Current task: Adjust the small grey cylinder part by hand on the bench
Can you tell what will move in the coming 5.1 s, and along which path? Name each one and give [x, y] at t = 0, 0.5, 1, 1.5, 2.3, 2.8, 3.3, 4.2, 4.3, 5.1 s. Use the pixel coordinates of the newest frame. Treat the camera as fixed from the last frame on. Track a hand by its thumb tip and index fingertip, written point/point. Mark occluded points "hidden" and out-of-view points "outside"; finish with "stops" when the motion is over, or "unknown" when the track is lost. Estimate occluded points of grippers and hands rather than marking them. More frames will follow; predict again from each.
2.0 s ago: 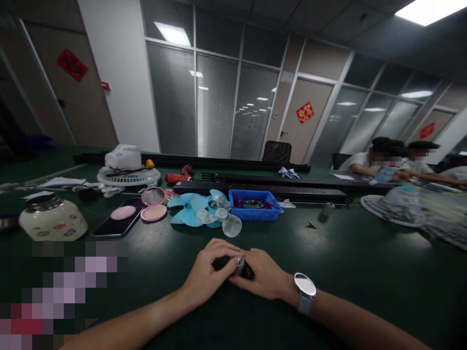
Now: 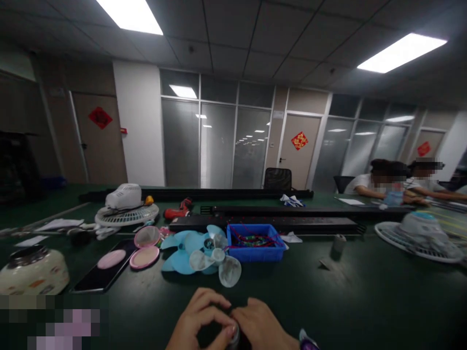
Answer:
left hand: [228, 327]/[235, 332] [214, 316]/[219, 311] [202, 315]/[203, 316] [208, 311]/[213, 308] [234, 332]/[241, 320] [235, 332]/[239, 323] [199, 325]/[206, 317] [231, 324]/[235, 320] [232, 326]/[236, 320] [235, 326]/[242, 321]

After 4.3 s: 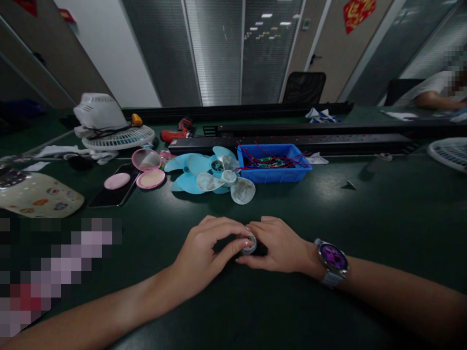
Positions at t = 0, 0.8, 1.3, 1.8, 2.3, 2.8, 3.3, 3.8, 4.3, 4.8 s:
small grey metal cylinder: [248, 246] [248, 246] [248, 243] [251, 237] [256, 240] [254, 238] stops
left hand: [247, 241]/[252, 237] [251, 242]/[259, 238] [224, 229]/[225, 223] [224, 232]/[223, 223] [254, 231]/[245, 214] [248, 236]/[251, 221] [257, 239]/[253, 206] [257, 230]/[254, 205] [212, 232]/[206, 212] [219, 234]/[216, 216]
right hand: [238, 263]/[246, 246] [238, 261]/[246, 246] [239, 261]/[243, 244] [245, 250]/[243, 233] [246, 248]/[247, 236] [246, 248]/[246, 236] [247, 248]/[245, 234] [245, 250]/[247, 236] [244, 250]/[244, 234] [243, 251]/[243, 233]

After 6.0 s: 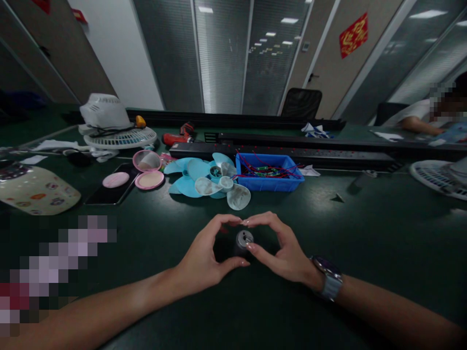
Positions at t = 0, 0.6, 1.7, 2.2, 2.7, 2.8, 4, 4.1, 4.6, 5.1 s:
small grey metal cylinder: [244, 241] [242, 242] [242, 244] [245, 246] [246, 250] stops
left hand: [247, 260]/[241, 222] [246, 257]/[243, 226] [247, 258]/[245, 228] [248, 263]/[247, 233] [250, 266]/[253, 239] [250, 266]/[253, 238] [251, 268]/[254, 239] stops
right hand: [251, 245]/[247, 227] [244, 242]/[245, 237] [243, 244]/[237, 234] [283, 237]/[285, 230] [287, 248]/[286, 241] [285, 246]/[286, 237] [286, 233]/[290, 220] [290, 243]/[292, 233] [272, 247]/[275, 236] [246, 254]/[248, 246]

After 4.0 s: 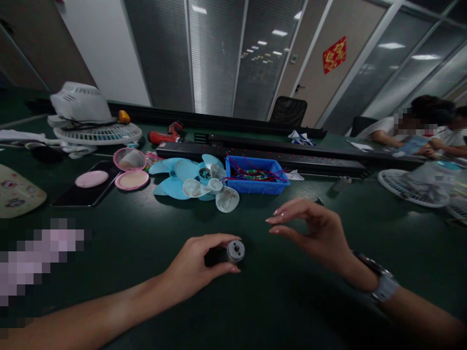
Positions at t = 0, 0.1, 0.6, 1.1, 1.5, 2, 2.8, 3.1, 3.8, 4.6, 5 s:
right hand: [272, 235]/[277, 222] [276, 244]/[278, 234] [259, 249]/[262, 238] [234, 256]/[236, 248] [238, 268]/[238, 246] [233, 251]/[233, 246] [258, 238]/[262, 225] [273, 253]/[276, 246] [254, 250]/[250, 244] [234, 255]/[227, 249] [235, 254]/[230, 245]

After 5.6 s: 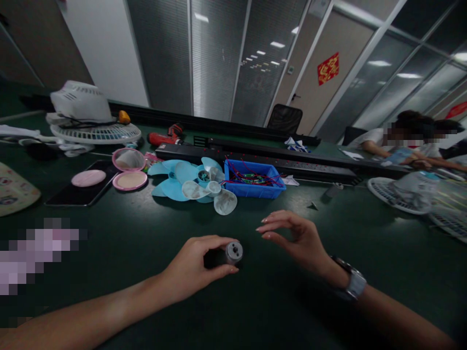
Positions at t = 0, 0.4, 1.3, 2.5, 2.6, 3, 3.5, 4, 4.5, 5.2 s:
left hand: [236, 270]/[241, 246] [236, 271]/[240, 245] [236, 271]/[240, 252] [236, 271]/[237, 256] [235, 271]/[237, 256] [236, 272]/[241, 246] [236, 271]/[241, 244] [236, 272]/[241, 247] [236, 271]/[236, 258] [237, 271]/[238, 255]
right hand: [264, 237]/[260, 231] [270, 258]/[266, 241] [233, 255]/[234, 247] [230, 257]/[232, 247] [232, 257]/[229, 248] [260, 240]/[259, 229] [273, 257]/[273, 248] [250, 251]/[255, 236] [231, 259]/[233, 246] [230, 258]/[231, 239]

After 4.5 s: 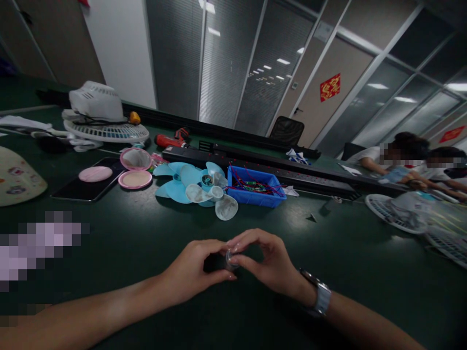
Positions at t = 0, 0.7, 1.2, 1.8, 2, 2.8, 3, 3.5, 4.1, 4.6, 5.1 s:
left hand: [235, 278]/[235, 264] [236, 278]/[237, 262] [235, 279]/[239, 260] [236, 278]/[241, 251] [236, 279]/[241, 252] [234, 278]/[239, 260] [234, 279]/[237, 262] [235, 279]/[239, 259] [235, 278]/[240, 251] [235, 278]/[240, 251] [235, 279]/[239, 259]
right hand: [232, 264]/[235, 252] [231, 263]/[233, 244] [240, 260]/[244, 248] [275, 267]/[273, 253] [276, 268]/[273, 252] [235, 264]/[236, 253] [231, 263]/[233, 247] [234, 264]/[238, 242] [274, 271]/[273, 253] [265, 264]/[267, 253] [234, 265]/[237, 253]

